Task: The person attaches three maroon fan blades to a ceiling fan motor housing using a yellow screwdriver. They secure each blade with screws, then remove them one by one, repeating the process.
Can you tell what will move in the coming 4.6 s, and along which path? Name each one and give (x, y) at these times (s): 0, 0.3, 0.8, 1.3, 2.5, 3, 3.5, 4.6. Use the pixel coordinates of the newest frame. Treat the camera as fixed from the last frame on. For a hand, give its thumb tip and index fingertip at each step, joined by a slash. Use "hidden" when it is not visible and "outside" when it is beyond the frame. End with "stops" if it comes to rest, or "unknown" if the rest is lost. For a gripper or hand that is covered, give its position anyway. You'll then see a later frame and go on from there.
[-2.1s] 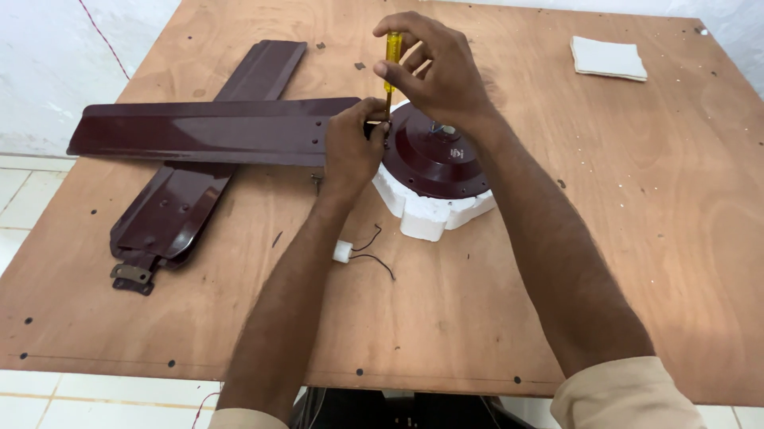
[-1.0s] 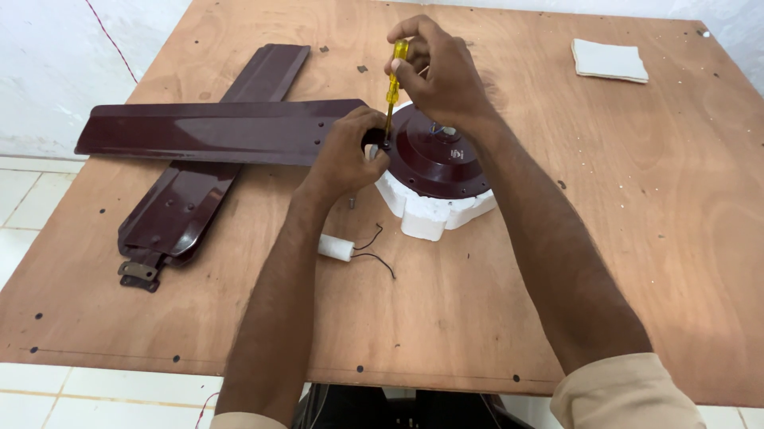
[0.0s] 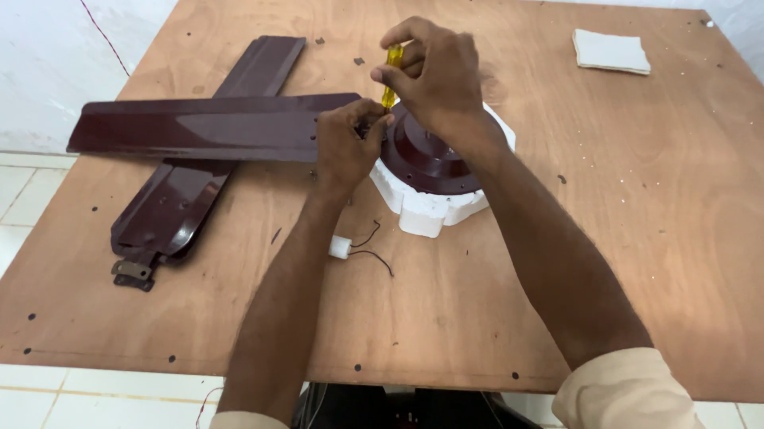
yellow screwdriver: (390, 88) (393, 86) (398, 93) (382, 83) (385, 83) (374, 88) (385, 91) (389, 90)
left hand: (392, 114)/(386, 110) (392, 112)/(385, 107) (402, 110)/(392, 106) (390, 102)/(387, 85) (393, 106)/(388, 81) (392, 101)/(375, 89) (396, 102)/(380, 83) (391, 107)/(384, 85)
right hand: (373, 75)/(389, 47) (380, 75)/(374, 54) (379, 75)/(390, 45) (386, 74)/(367, 35) (377, 84)/(372, 29) (369, 84)/(384, 56) (371, 83)/(374, 44) (375, 83)/(382, 45)

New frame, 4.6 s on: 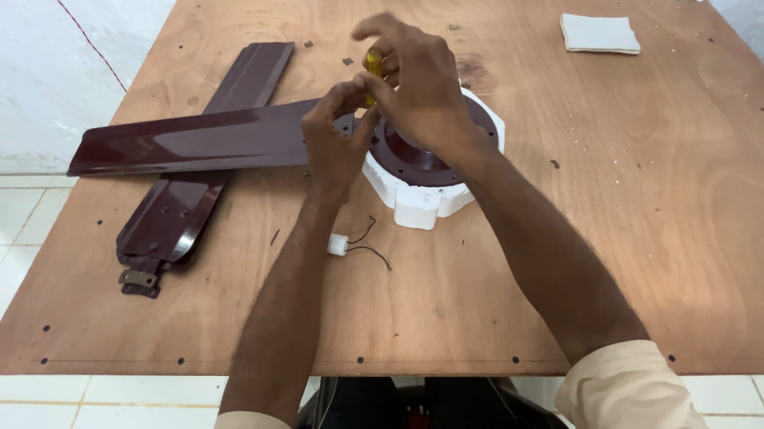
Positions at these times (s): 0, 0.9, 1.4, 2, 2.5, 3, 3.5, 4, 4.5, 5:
yellow screwdriver: (372, 88) (369, 92) (360, 95) (370, 93) (399, 76) (413, 88) (413, 98) (412, 102) stops
maroon fan blade: (220, 139) (220, 139) (220, 139) (220, 139) (220, 139) (220, 139) (220, 139) (220, 139) (210, 135) (110, 109)
left hand: (377, 105)/(368, 83) (370, 111)/(371, 89) (374, 109)/(362, 82) (374, 108)/(371, 81) (369, 135)/(375, 109) (351, 128)/(338, 124) (336, 187)/(329, 172) (244, 168)/(233, 176) (267, 147)/(236, 143) (75, 117)/(75, 92)
right hand: (358, 82)/(363, 44) (359, 72)/(355, 50) (353, 78)/(352, 58) (360, 81)/(353, 42) (392, 44)/(396, 17) (403, 52)/(418, 31) (406, 60)/(420, 41) (407, 55)/(417, 42) (406, 58)/(417, 47) (407, 59)/(417, 51)

